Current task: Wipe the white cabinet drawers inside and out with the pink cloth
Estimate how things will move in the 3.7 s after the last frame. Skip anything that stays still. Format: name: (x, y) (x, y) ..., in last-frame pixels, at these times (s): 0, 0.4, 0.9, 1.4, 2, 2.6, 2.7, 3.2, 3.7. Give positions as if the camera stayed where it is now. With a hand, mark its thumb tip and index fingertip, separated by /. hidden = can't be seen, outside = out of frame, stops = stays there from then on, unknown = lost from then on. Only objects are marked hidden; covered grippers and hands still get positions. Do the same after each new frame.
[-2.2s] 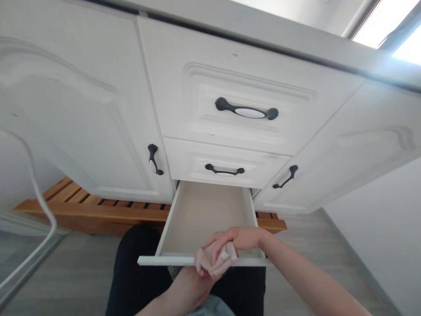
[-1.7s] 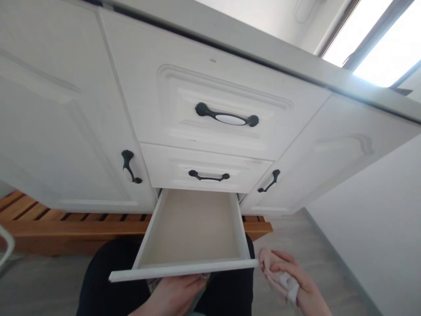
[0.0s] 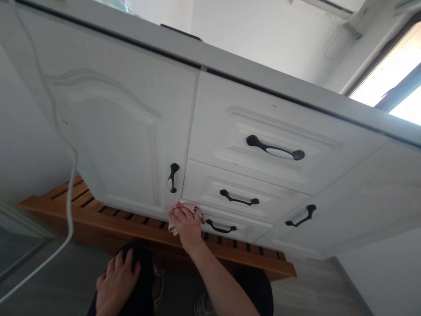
pink cloth: (184, 216) (253, 234) (214, 219) (188, 226) (207, 240) (240, 244) (249, 243) (250, 241) (228, 258)
left hand: (134, 261)/(130, 251) (138, 259)/(132, 249) (139, 258)/(133, 249) (137, 259)/(132, 249) (139, 258)/(133, 249) (141, 259)/(134, 249) (139, 262)/(134, 250) (140, 263)/(134, 249) (147, 265)/(144, 251)
right hand: (174, 221)/(170, 213) (249, 235)/(243, 229) (210, 225)/(207, 215) (184, 230)/(173, 227) (206, 241)/(198, 238) (233, 245)/(226, 240) (246, 245)/(238, 241) (250, 246)/(245, 235) (229, 260)/(225, 248)

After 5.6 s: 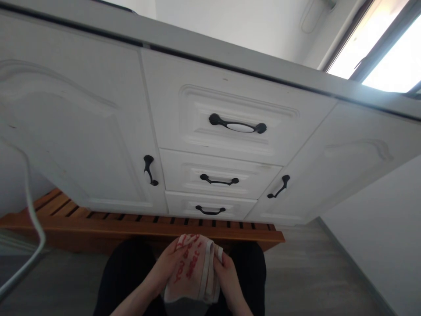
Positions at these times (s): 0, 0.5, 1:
pink cloth: (193, 269) (199, 241) (200, 260)
left hand: (190, 244)/(194, 237) (204, 247)/(198, 230) unknown
right hand: (211, 251)/(205, 251) (197, 249)/(202, 230) (203, 257)/(205, 236)

